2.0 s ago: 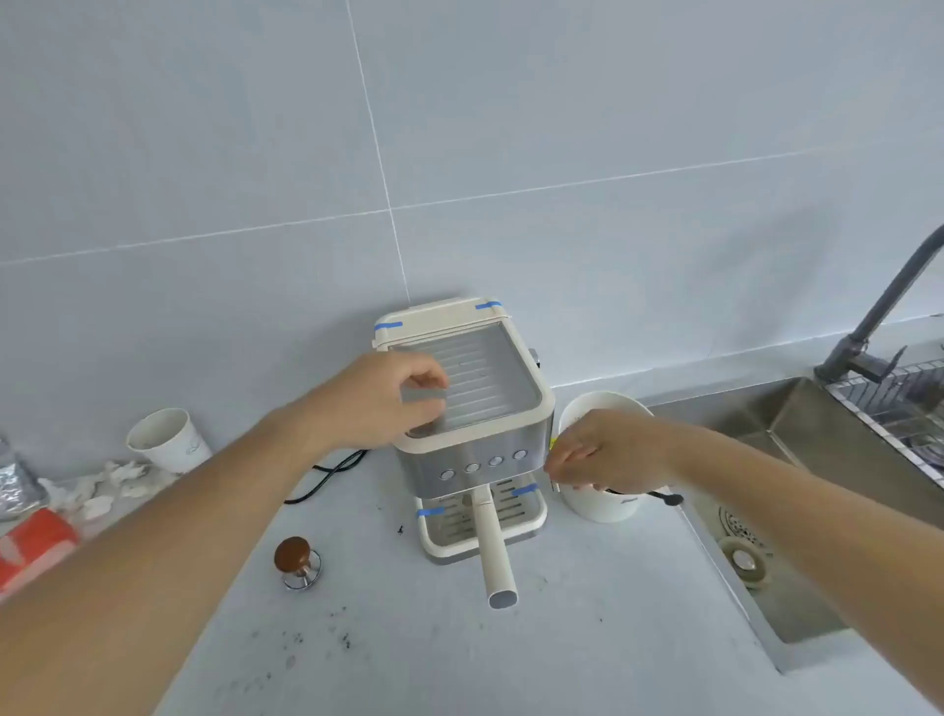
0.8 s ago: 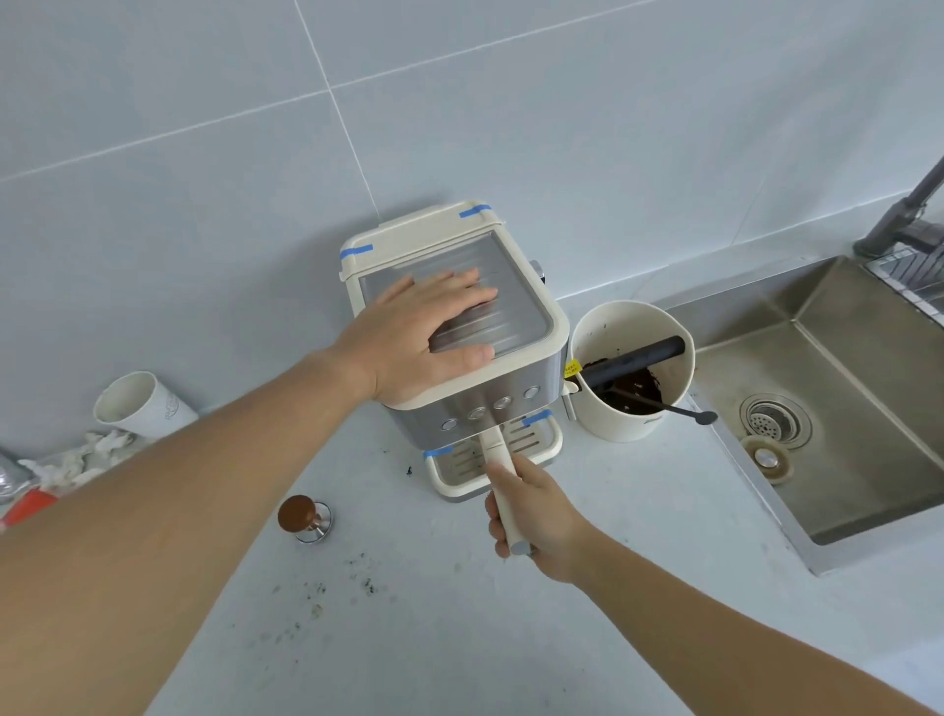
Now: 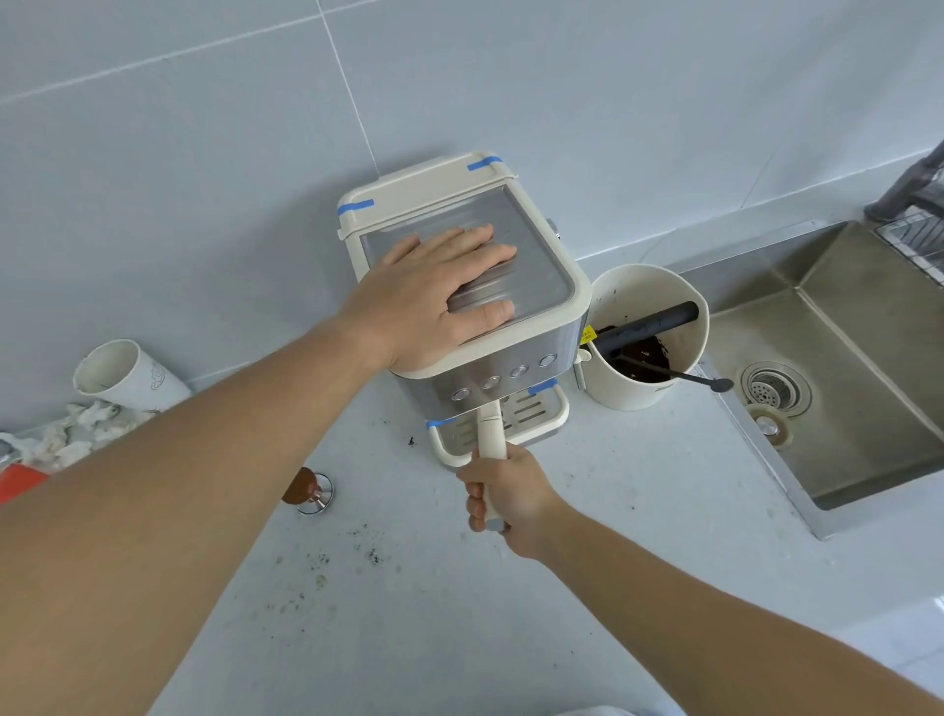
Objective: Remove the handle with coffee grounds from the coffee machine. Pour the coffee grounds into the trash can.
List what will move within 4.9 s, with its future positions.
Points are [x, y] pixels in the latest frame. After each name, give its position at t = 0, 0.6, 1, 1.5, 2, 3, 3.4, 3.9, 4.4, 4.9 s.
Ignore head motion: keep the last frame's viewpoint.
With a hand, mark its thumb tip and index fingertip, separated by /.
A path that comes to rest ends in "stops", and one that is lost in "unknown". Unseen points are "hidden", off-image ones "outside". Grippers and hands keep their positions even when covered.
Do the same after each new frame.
portafilter with cream handle: [491, 437] [435, 435] [436, 433] [457, 450] [491, 488] [702, 469] [758, 367] [720, 334] [687, 334] [686, 327]
left hand: [506, 304]/[511, 250] [505, 302]/[509, 248] [504, 301]/[509, 246] [503, 301]/[510, 247] [502, 303]/[509, 246] [523, 280]/[504, 231] [528, 270]/[502, 228] [537, 263]/[515, 228] stops
right hand: [462, 484]/[477, 473] [386, 443]/[412, 448] [388, 442]/[415, 440] [400, 483]/[424, 478] [440, 534]/[466, 530] [682, 546]/[689, 527] [728, 421]/[706, 405] [686, 381]/[674, 365] [671, 385]/[671, 371] [680, 378]/[678, 354]

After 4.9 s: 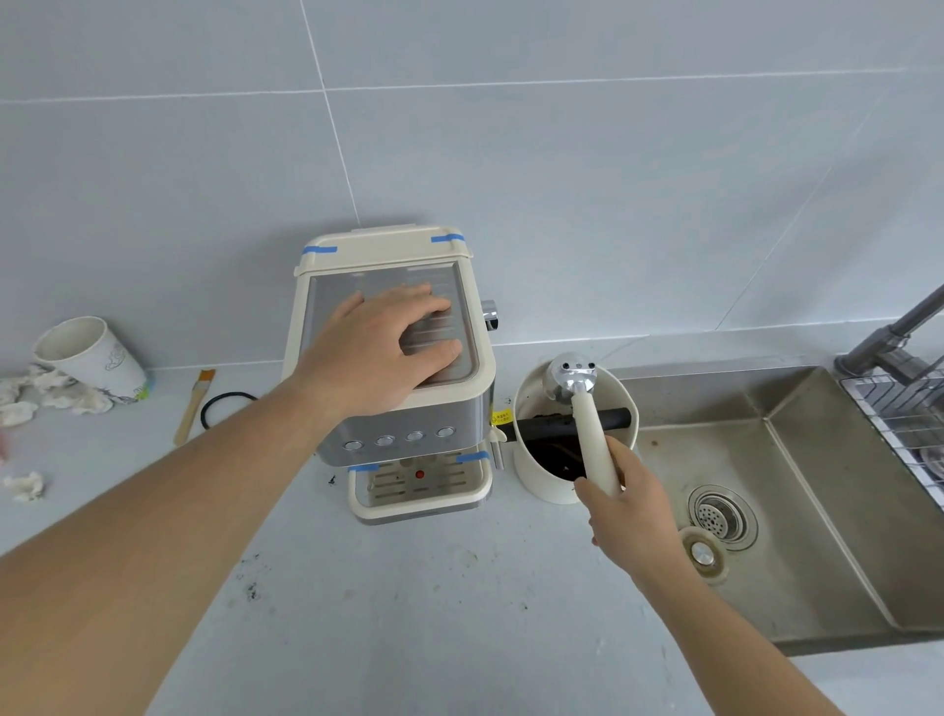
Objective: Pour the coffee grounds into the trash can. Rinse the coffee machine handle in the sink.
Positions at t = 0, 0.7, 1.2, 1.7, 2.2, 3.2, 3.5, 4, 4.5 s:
portafilter with cream handle: [590, 433] [590, 434] [584, 439] [606, 452] [618, 475] outside outside outside outside
left hand: [453, 338]/[448, 300] [452, 339]/[449, 300] [452, 338]/[449, 299] [453, 340]/[448, 304] [453, 339]/[447, 318] [734, 352]/[733, 353] [943, 409]/[918, 446] outside outside
right hand: [585, 482]/[581, 458] [579, 477]/[582, 467] [571, 480]/[580, 469] [600, 478]/[585, 475] [615, 509]/[575, 478] outside/[841, 453] outside/[935, 469] outside outside

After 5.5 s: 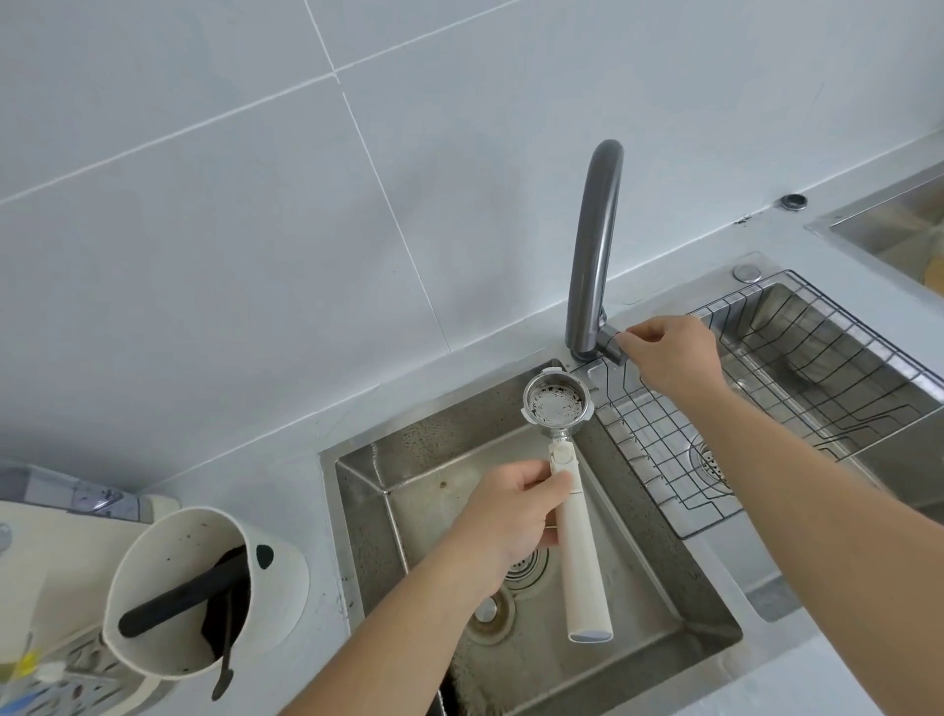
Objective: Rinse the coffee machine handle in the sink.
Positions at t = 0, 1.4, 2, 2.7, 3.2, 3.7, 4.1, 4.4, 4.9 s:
portafilter with cream handle: [569, 497] [587, 480] [552, 486] [568, 478] [548, 491] [542, 483] [540, 480] stops
left hand: [574, 479]/[585, 492] [583, 456]/[600, 466] [556, 469]/[569, 485] [571, 456]/[596, 469] [553, 463]/[561, 487] [542, 455]/[553, 474] [541, 451]/[555, 473] [540, 450]/[554, 474] [544, 448]/[557, 466]
right hand: [622, 332]/[621, 341] [635, 345]/[632, 346] stops

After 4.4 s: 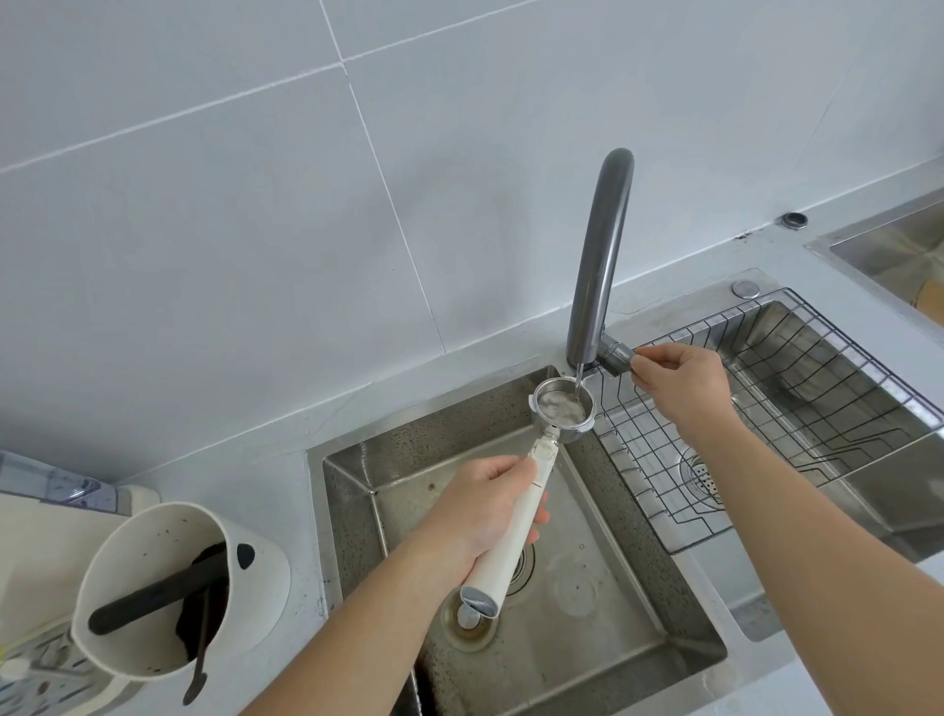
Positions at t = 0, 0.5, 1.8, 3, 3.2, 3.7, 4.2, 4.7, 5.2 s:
portafilter with cream handle: [533, 487] [534, 483] [553, 457] [565, 484] [551, 482] [545, 481] [509, 461] [557, 464] [565, 489]
left hand: [534, 460]/[547, 484] [539, 458]/[550, 476] [555, 439]/[580, 445] [568, 462]/[602, 482] [555, 461]/[584, 483] [551, 463]/[582, 489] [516, 442]/[538, 447] [558, 447]/[580, 451] [567, 466]/[590, 486]

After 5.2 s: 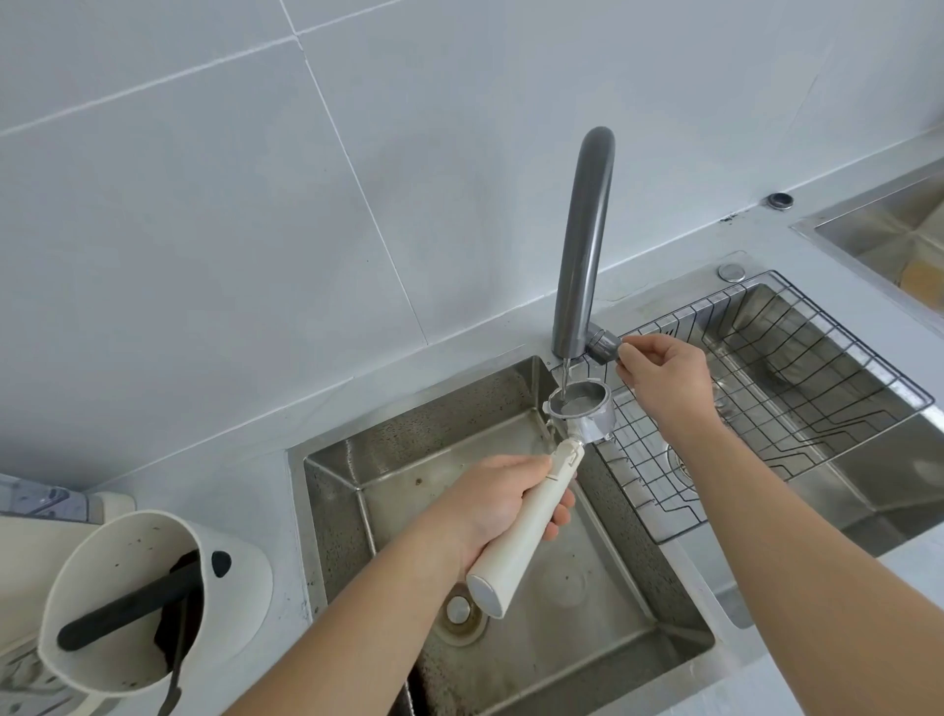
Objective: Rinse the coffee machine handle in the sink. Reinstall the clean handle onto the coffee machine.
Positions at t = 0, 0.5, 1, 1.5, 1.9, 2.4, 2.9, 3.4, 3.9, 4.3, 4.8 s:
portafilter with cream handle: [549, 486] [508, 491] [444, 451] [421, 445] [410, 457] [387, 506] [409, 553] [445, 556] [427, 607] [303, 687] outside
left hand: [551, 462]/[574, 482] [513, 466]/[526, 486] [464, 450]/[477, 433] [430, 460]/[433, 420] [417, 471]/[421, 429] [399, 521]/[399, 471] [409, 528]/[427, 515] [438, 523]/[468, 532] [419, 569]/[445, 567] [294, 640]/[313, 653] outside
right hand: [621, 347]/[617, 344] [621, 347]/[616, 343] [614, 343]/[615, 341] [601, 317]/[601, 319] [600, 318]/[601, 319] [602, 322]/[599, 323] [581, 460]/[568, 462] [476, 647]/[465, 654] outside/[436, 691] outside outside

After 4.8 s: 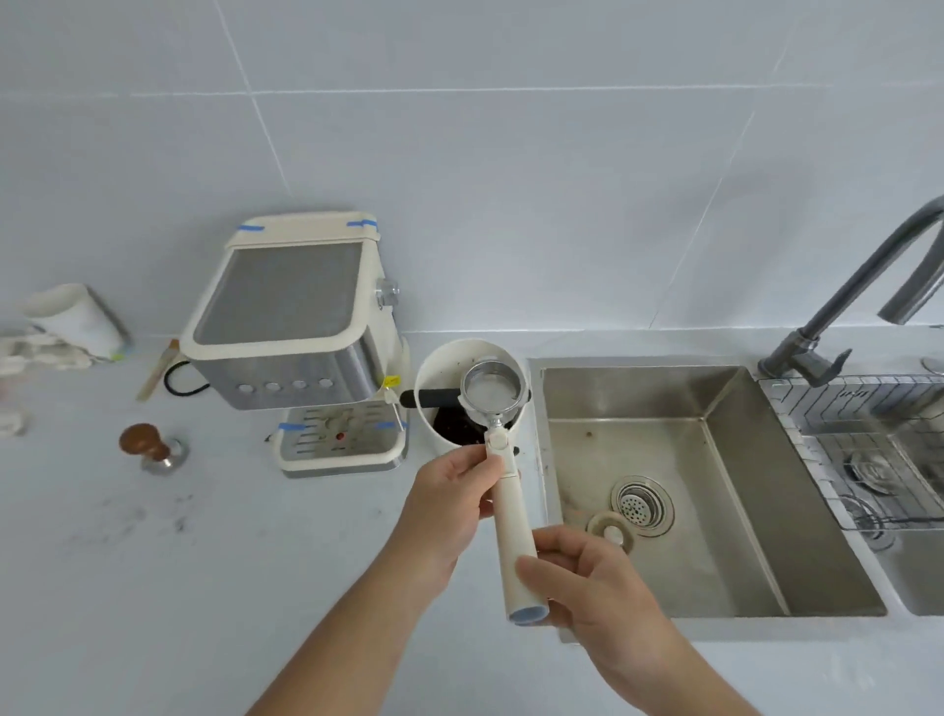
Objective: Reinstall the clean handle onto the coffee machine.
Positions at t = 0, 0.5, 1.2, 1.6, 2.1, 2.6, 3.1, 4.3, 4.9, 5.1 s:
portafilter with cream handle: [504, 484] [335, 552] [248, 555] [268, 536] [285, 509] [279, 473] [280, 446] [243, 421] [241, 413] [234, 408]
left hand: [503, 462]/[523, 464] [336, 522]/[353, 526] [250, 526]/[258, 548] [165, 341]/[178, 350] [295, 301]/[318, 272] [304, 304]/[324, 268] stops
right hand: [519, 574]/[506, 558] [326, 641]/[324, 620] [206, 625]/[231, 601] [241, 593]/[257, 567] [261, 556]/[277, 531] [247, 521]/[265, 488] [239, 484]/[265, 445] [195, 425]/[238, 413] [197, 415]/[241, 406] [190, 411]/[233, 400]

